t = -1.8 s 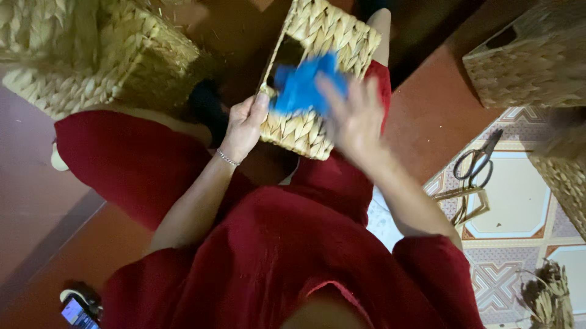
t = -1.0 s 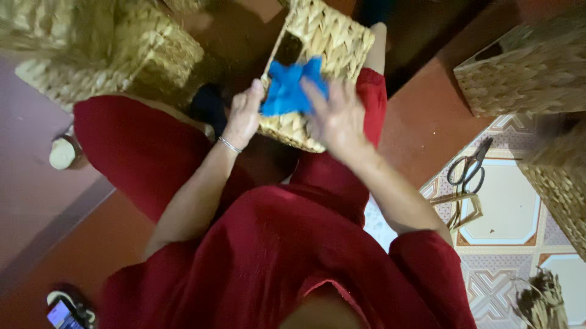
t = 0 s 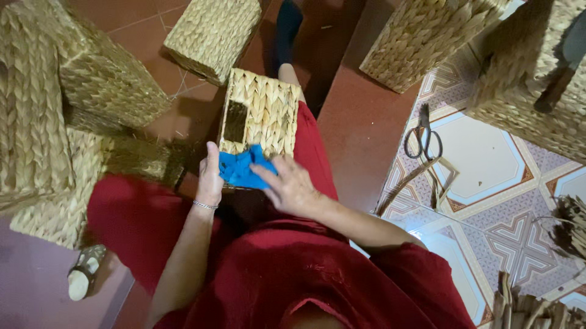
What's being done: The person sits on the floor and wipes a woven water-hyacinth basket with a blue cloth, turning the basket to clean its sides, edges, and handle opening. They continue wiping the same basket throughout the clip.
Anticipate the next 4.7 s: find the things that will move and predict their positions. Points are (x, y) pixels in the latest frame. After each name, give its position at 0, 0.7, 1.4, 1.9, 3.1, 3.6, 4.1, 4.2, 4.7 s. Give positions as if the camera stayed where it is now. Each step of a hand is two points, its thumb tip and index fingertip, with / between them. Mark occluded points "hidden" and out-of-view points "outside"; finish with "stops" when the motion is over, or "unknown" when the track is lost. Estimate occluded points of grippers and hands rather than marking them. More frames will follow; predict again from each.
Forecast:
blue cloth: (245, 168) (246, 152) (269, 74) (260, 161) (283, 90) (251, 179) (266, 84) (264, 90) (252, 141)
left hand: (208, 143)/(233, 158) (216, 157)/(235, 164) (232, 160)/(238, 171) (230, 155)/(240, 162) (239, 158)/(246, 166) (227, 154)/(240, 165) (230, 152)/(245, 154) (228, 152)/(240, 158) (221, 153)/(233, 160)
right hand: (263, 185)/(252, 163) (267, 171)/(257, 146) (281, 95)/(280, 70) (277, 175)/(268, 154) (293, 107)/(294, 84) (270, 197)/(263, 173) (279, 99)/(280, 75) (276, 109)/(278, 86) (268, 153)/(263, 131)

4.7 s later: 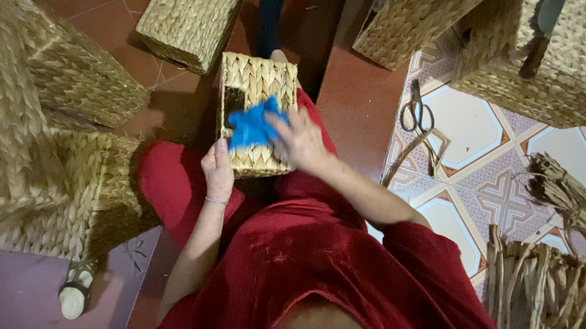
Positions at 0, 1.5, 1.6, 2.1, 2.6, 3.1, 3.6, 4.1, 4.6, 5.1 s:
woven water-hyacinth basket: (258, 113) (254, 110) (255, 109) (260, 116) (252, 105) (253, 114) (253, 107) (254, 108) (257, 112) (248, 105)
blue cloth: (256, 125) (246, 159) (247, 162) (260, 44) (249, 146) (258, 63) (248, 115) (256, 84) (266, 90) (242, 132)
left hand: (220, 142)/(232, 148) (215, 142)/(230, 148) (215, 142)/(230, 148) (233, 141)/(245, 146) (213, 139)/(226, 150) (224, 138)/(235, 141) (216, 138)/(228, 139) (226, 137)/(234, 138) (239, 138)/(246, 139) (213, 141)/(223, 141)
right hand: (272, 137)/(267, 114) (269, 175)/(254, 150) (270, 177)/(253, 153) (271, 62)/(272, 37) (272, 157)/(258, 135) (272, 87)/(271, 62) (269, 128)/(259, 106) (274, 108)/(268, 85) (283, 102)/(280, 81) (269, 146)/(255, 125)

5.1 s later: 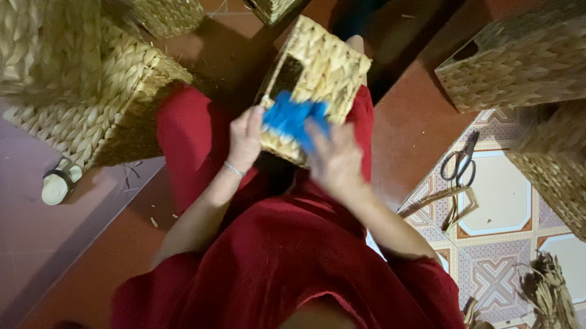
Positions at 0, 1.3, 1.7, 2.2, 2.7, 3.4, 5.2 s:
woven water-hyacinth basket: (309, 90) (307, 88) (301, 91) (293, 97) (298, 83) (295, 92) (286, 119)
blue cloth: (295, 119) (304, 92) (345, 30) (357, 52) (361, 65) (287, 152) (313, 73)
left hand: (259, 110)/(267, 113) (255, 107)/(261, 119) (254, 107)/(261, 118) (279, 48)/(280, 58) (261, 62)/(272, 75) (249, 118)/(252, 125) (241, 131)/(253, 137)
right hand: (314, 144)/(313, 119) (317, 112)/(319, 88) (354, 49)/(366, 27) (361, 52)/(362, 41) (366, 82)/(377, 62) (302, 163)/(302, 142) (316, 77)/(322, 62)

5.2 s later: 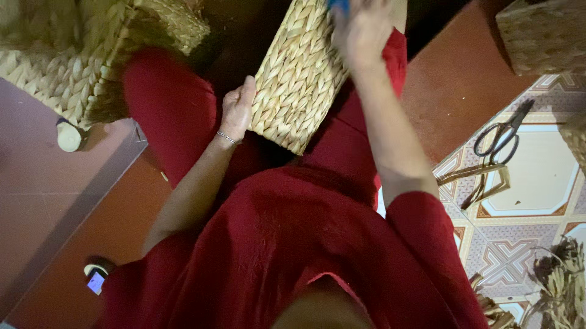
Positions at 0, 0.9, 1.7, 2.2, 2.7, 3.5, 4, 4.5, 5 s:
woven water-hyacinth basket: (302, 66) (302, 64) (304, 65) (314, 61) (306, 68) (304, 67) (309, 56) (303, 59) (316, 51)
blue cloth: (339, 6) outside (352, 5) (275, 125) (361, 14) (301, 73) (263, 112) outside (272, 130)
left hand: (250, 79)/(264, 87) (249, 76)/(264, 84) (249, 75)/(263, 83) (249, 74)/(260, 91) (247, 75)/(260, 87) (245, 74)/(259, 85) (242, 73)/(251, 91) (250, 72)/(263, 80) (247, 69)/(259, 82)
right hand: (342, 12)/outside (345, 6)/outside (367, 4)/outside (298, 127)/(287, 116) (367, 16)/(372, 2) unknown

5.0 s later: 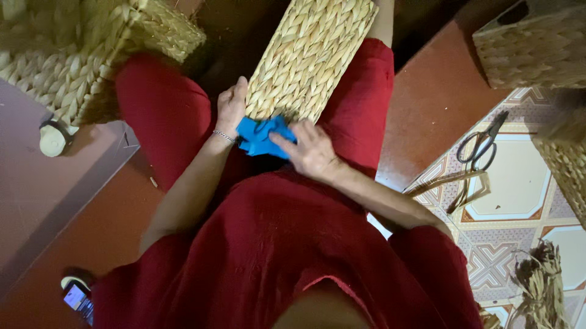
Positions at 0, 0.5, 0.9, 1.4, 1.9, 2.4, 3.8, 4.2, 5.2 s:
woven water-hyacinth basket: (307, 64) (297, 67) (307, 62) (298, 68) (307, 60) (297, 72) (302, 61) (304, 62) (300, 68)
blue cloth: (265, 136) (348, 2) (273, 127) outside (267, 123) (320, 24) (316, 30) (296, 64) (317, 56)
right hand: (282, 144)/(274, 132) (357, 20)/outside (297, 141)/(285, 125) (348, 7)/outside (290, 130)/(278, 116) (334, 44)/(351, 6) (338, 47)/(340, 28) (319, 90)/(311, 74) (325, 76)/(335, 69)

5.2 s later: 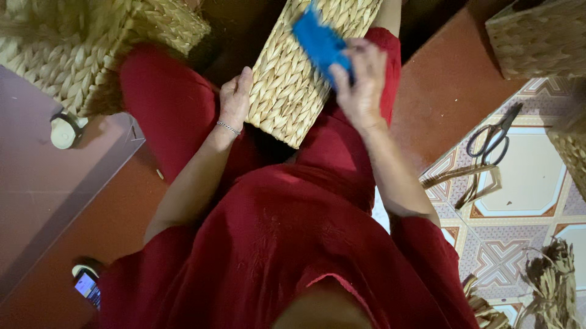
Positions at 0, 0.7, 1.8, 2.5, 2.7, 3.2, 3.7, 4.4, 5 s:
woven water-hyacinth basket: (306, 59) (308, 56) (308, 55) (307, 60) (301, 63) (308, 61) (302, 67) (297, 70) (339, 6)
blue cloth: (322, 46) (297, 63) (322, 29) (277, 98) (339, 13) (271, 128) (364, 14) (337, 30) (434, 2)
left hand: (246, 71)/(259, 80) (248, 68)/(259, 79) (248, 70)/(260, 81) (247, 72)/(259, 84) (247, 73)/(260, 81) (248, 73)/(261, 83) (248, 79)/(256, 89) outside/(287, 24) outside
right hand: (330, 66)/(341, 59) (308, 96)/(310, 80) (334, 61)/(339, 47) (306, 102)/(295, 101) (351, 12)/(347, 4) (295, 143)/(281, 132) (373, 19)/outside (339, 66)/(347, 42) (430, 11)/outside

